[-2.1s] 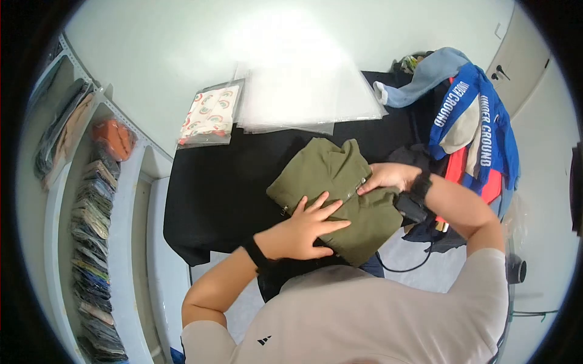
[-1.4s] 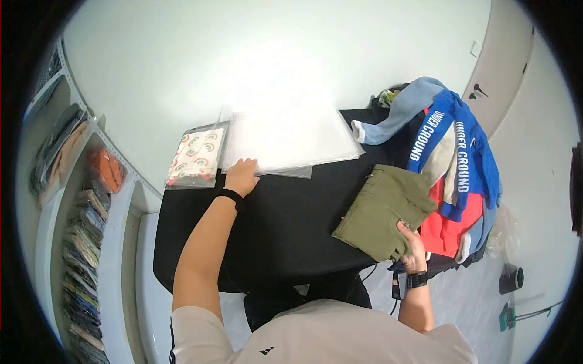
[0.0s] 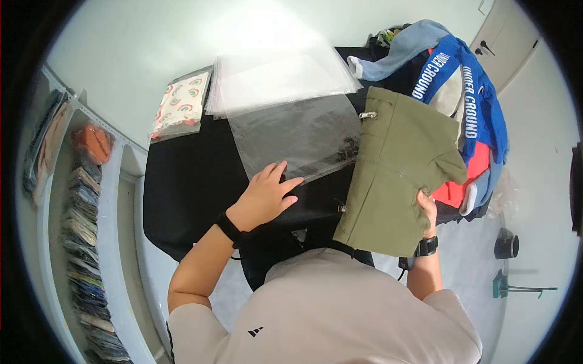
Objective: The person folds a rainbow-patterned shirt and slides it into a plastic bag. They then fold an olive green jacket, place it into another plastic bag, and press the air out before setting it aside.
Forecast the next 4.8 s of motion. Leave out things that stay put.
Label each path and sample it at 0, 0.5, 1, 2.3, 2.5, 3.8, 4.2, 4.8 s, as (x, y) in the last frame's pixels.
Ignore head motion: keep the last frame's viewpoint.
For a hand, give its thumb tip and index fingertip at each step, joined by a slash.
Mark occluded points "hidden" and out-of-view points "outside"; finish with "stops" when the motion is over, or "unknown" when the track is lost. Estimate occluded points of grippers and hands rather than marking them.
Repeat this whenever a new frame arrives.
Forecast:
olive green jacket: (399, 173) (355, 207) (349, 175) (339, 166) (338, 167) (298, 152) (287, 148) (284, 143)
clear plastic bag: (296, 136) (298, 134) (288, 136) (292, 134) (290, 137) (257, 136) (248, 134) (251, 137)
left hand: (294, 197)/(297, 175) (275, 166)/(286, 135) (284, 181)/(301, 148) (280, 182)/(278, 185) (278, 182)/(274, 187) (273, 195)/(265, 200) (272, 199)/(265, 198) (323, 196)/(313, 180)
right hand: (418, 194)/(411, 171) (384, 214)/(371, 193) (372, 180)/(361, 173) (360, 175)/(357, 166) (360, 174)/(359, 164) (314, 169)/(305, 162) (294, 164)/(287, 155) (293, 154)/(283, 154)

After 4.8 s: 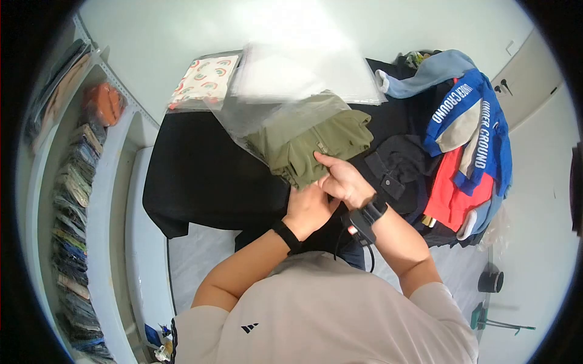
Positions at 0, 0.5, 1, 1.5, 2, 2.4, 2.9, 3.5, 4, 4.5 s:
olive green jacket: (308, 138) (291, 119) (289, 130) (283, 120) (288, 156) (284, 149) (286, 147) (287, 141) (289, 144) (268, 132)
clear plastic bag: (278, 126) (263, 112) (260, 119) (258, 113) (271, 142) (268, 139) (271, 141) (270, 136) (269, 141) (265, 138)
left hand: (337, 197)/(329, 180) (336, 190)/(324, 160) (330, 181)/(320, 169) (326, 193)/(312, 164) (329, 224)/(313, 193) (334, 215)/(318, 183) (276, 178)/(270, 166) (276, 183)/(277, 173) (339, 205)/(331, 178) (333, 206)/(332, 186)
right hand: (315, 151)/(304, 149) (301, 127)/(292, 126) (303, 141)/(293, 139) (290, 139)/(282, 141) (339, 188)/(333, 157) (325, 169)/(303, 155) (318, 185)/(299, 161) (298, 182)/(275, 170) (333, 157)/(328, 159) (292, 139)/(291, 141)

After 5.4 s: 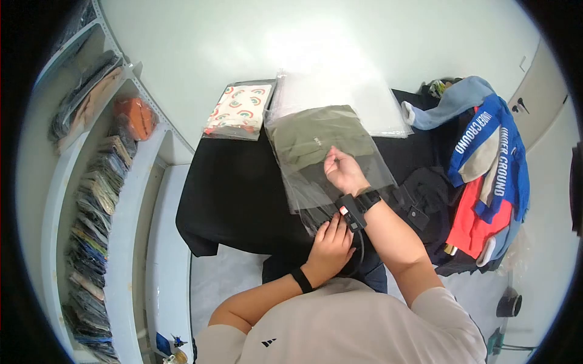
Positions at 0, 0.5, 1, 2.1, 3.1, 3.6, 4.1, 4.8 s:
olive green jacket: (319, 136) (322, 130) (328, 132) (328, 132) (335, 178) (329, 176) stops
clear plastic bag: (328, 159) (331, 161) (331, 171) (335, 212) (336, 175) (335, 176) (331, 175) (326, 176)
left hand: (351, 249)/(349, 230) (349, 251)/(353, 230) (329, 259)/(339, 247) (262, 222)/(267, 195) (275, 179)/(282, 203) (275, 180)/(280, 202) (322, 186)/(328, 161) (319, 194)/(325, 169)
right hand: (334, 148)/(331, 149) (335, 140)/(331, 143) (343, 189)/(335, 183) (403, 218)/(398, 196) (395, 187)/(383, 203) (338, 197)/(341, 173) (338, 186)/(336, 166) unknown

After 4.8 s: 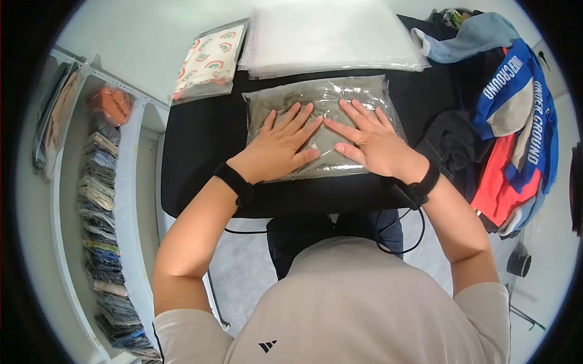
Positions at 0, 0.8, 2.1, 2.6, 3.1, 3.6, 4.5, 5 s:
olive green jacket: (319, 127) (326, 121) (324, 121) (331, 124) (301, 113) (298, 97) (312, 143) (201, 64)
clear plastic bag: (321, 127) (326, 121) (323, 121) (330, 124) (301, 111) (295, 97) (310, 143) (195, 63)
left hand: (314, 153)/(318, 118) (321, 153)/(328, 108) (281, 184)/(289, 149) (266, 163)/(267, 151) (191, 119)/(208, 106) (223, 130)/(221, 131) (259, 156)/(271, 145) (141, 98)/(160, 85)

